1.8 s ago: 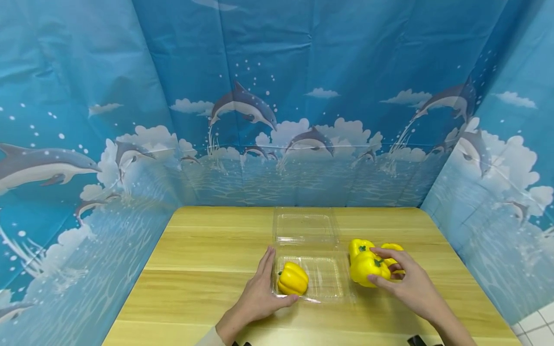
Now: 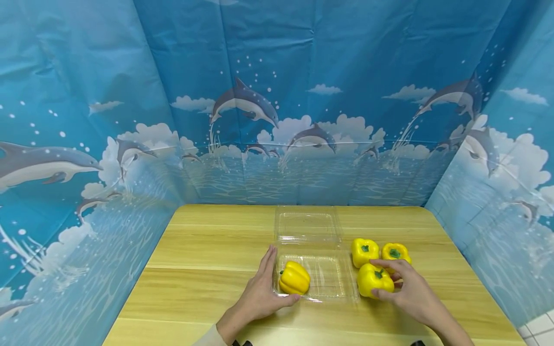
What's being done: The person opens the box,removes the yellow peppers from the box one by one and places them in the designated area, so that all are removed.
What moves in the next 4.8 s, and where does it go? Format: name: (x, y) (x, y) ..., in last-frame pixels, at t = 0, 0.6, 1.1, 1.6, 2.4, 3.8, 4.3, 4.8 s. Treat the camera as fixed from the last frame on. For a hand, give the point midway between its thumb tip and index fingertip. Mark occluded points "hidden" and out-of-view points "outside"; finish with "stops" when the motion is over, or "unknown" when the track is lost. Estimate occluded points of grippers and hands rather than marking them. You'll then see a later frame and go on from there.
right hand: (379, 275) (377, 277) (375, 281) (375, 282) (377, 283) (370, 272) (355, 262) (336, 259)

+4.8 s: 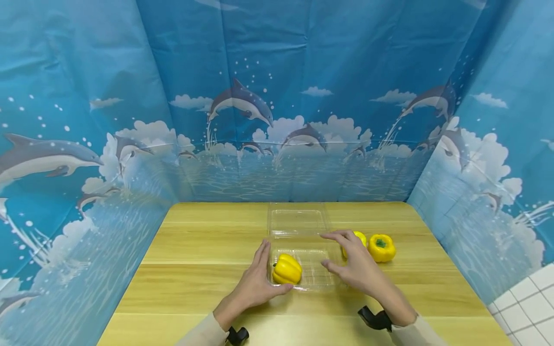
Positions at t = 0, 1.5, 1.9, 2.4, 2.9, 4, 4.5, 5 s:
right hand: (329, 248) (295, 255) (291, 256) (288, 258) stops

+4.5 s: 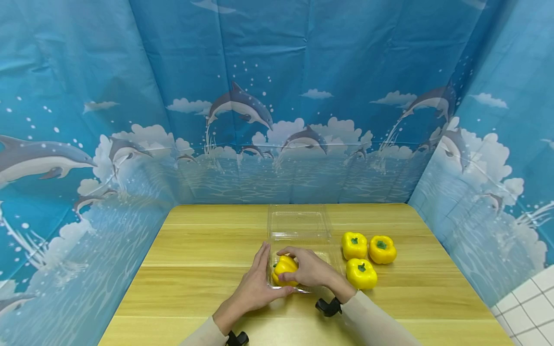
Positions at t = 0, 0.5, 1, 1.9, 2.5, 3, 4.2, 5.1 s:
yellow bell pepper: (287, 271) (286, 270) (289, 269) (289, 265) (291, 262) (296, 261) (309, 257) (321, 255)
right hand: (286, 267) (287, 265) (290, 264) (294, 261) (296, 256) (301, 256) (315, 255) (328, 255)

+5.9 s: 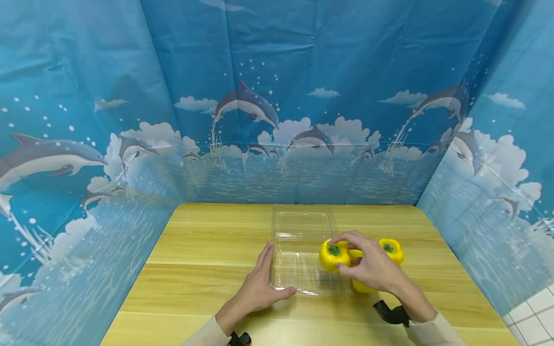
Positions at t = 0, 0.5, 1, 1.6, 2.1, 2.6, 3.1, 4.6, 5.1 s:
yellow bell pepper: (334, 256) (340, 255) (344, 253) (353, 250) (361, 249) (368, 247) (378, 248) (399, 256) (401, 263)
right hand: (341, 256) (347, 255) (351, 253) (361, 247) (369, 242) (377, 241) (385, 243) (407, 251) (410, 257)

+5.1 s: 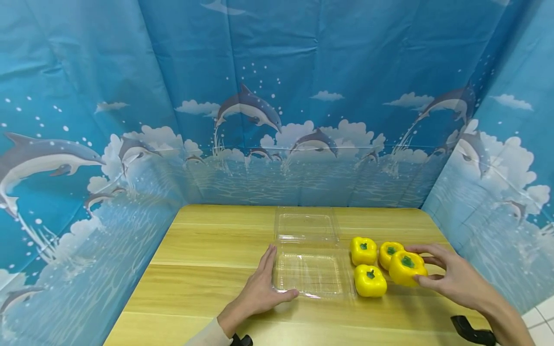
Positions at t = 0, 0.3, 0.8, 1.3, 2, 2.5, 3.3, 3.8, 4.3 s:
yellow bell pepper: (407, 268) (407, 272) (406, 276) (406, 280) (404, 284) stops
right hand: (416, 262) (417, 265) (414, 270) (415, 275) (413, 279) (413, 279) (413, 280) (414, 277) (415, 268)

